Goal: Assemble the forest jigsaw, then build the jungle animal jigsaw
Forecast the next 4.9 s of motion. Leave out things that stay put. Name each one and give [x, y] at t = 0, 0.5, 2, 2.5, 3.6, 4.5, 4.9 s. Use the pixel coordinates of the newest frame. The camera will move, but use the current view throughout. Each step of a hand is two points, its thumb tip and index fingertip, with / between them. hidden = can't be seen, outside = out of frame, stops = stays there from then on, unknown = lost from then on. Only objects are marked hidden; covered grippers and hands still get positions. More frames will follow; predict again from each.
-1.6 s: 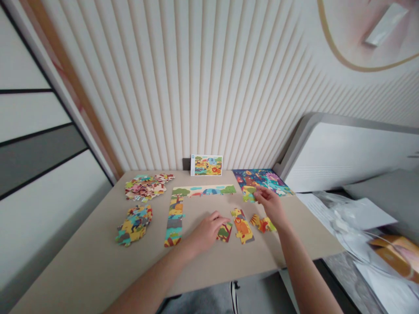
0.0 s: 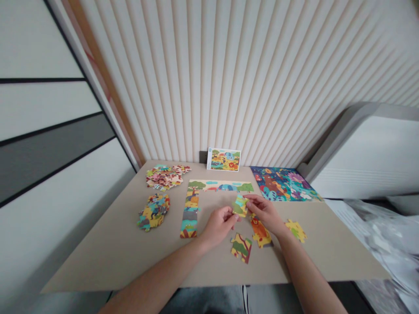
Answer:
light green and blue puzzle piece: [240, 206] [232, 215] [228, 215] stops
yellow puzzle piece with green patch: [295, 230] [295, 230] [294, 231] [286, 232] [200, 228] [225, 236] [203, 232]
left hand: [240, 216]/[238, 221] [202, 238]/[208, 235] [190, 236]/[194, 226] stops
right hand: [248, 204]/[243, 198] [239, 213]/[234, 208] [295, 236]/[301, 229] [291, 230]/[292, 214] [210, 223]/[213, 226] [235, 220]/[229, 218] [210, 216]/[205, 215]

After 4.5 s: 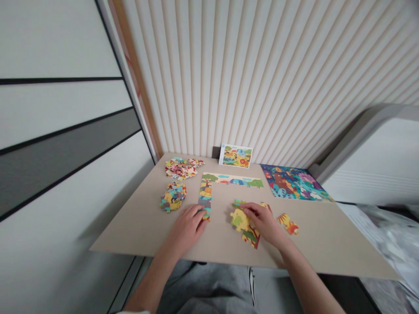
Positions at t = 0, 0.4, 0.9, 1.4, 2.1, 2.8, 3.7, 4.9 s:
light green and blue puzzle piece: [238, 203] [239, 204] [239, 205] [235, 206] [219, 211] [230, 210] stops
yellow puzzle piece with green patch: [240, 220] [220, 214] [225, 233] stops
right hand: [247, 209]/[241, 208] [223, 204]/[219, 204] [241, 213]/[239, 208] [241, 212]/[237, 200] [222, 218]/[217, 206] [251, 212]/[247, 204] [281, 231]/[276, 219] [290, 226]/[287, 219]

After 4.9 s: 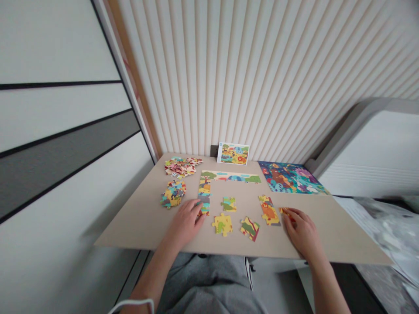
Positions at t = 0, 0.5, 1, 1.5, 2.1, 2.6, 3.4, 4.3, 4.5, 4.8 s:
right hand: [286, 218]/[284, 211] [286, 218]/[284, 212] [286, 218]/[284, 212] [286, 218]/[284, 212] [286, 218]/[284, 212] [286, 218]/[284, 212] [286, 218]/[284, 212] [286, 218]/[284, 212] [295, 218]/[293, 210] [306, 221]/[303, 213]

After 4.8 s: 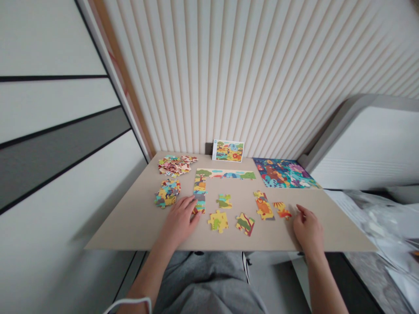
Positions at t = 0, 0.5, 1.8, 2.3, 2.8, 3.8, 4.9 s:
turquoise and dark green puzzle piece: hidden hidden [151, 200] [150, 200] [163, 195] [237, 195] [208, 205]
yellow and gray puzzle piece: hidden hidden [133, 203] [136, 209] [132, 212] stops
left hand: [197, 212]/[200, 201] [190, 208]/[192, 199] [138, 208]/[134, 207] [146, 208]/[138, 197] [164, 203]/[157, 184] [201, 208]/[201, 195] [205, 212]/[209, 209]
right hand: [298, 214]/[296, 206] [289, 213]/[288, 210] unknown

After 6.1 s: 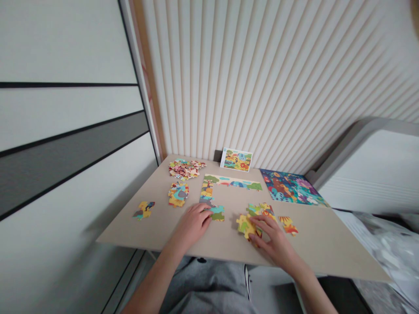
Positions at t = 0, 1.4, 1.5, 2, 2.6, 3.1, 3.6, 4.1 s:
light green and blue puzzle piece: [255, 210] [231, 214] stops
yellow puzzle piece with green patch: [246, 226] [294, 230] [294, 230] [294, 230] [296, 229] [295, 229] [293, 228] [276, 220]
left hand: [210, 218]/[215, 216] [210, 218]/[215, 215] [210, 218]/[215, 215] [210, 218]/[214, 216] [202, 210]/[204, 206] stops
right hand: [255, 235]/[250, 222] [232, 222]/[225, 214] [230, 222]/[224, 214] [230, 222]/[225, 216] [291, 233]/[294, 224] [289, 233]/[293, 225] [289, 236]/[296, 221] [274, 231]/[277, 211]

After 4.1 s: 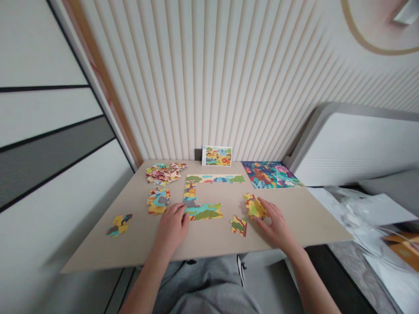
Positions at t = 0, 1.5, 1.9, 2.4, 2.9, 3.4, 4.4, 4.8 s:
green and brown tree puzzle piece: [238, 225] [238, 225] [238, 225] [238, 225] [243, 231] [258, 238] [241, 189] [241, 183]
yellow puzzle piece with green patch: [256, 208] [224, 209] stops
right hand: [256, 218]/[257, 199] [229, 202]/[233, 206] [230, 204]/[236, 203] [248, 212]/[245, 213] [245, 240]/[242, 225] [263, 232]/[259, 226] [248, 187]/[249, 184] [250, 183]/[248, 177]

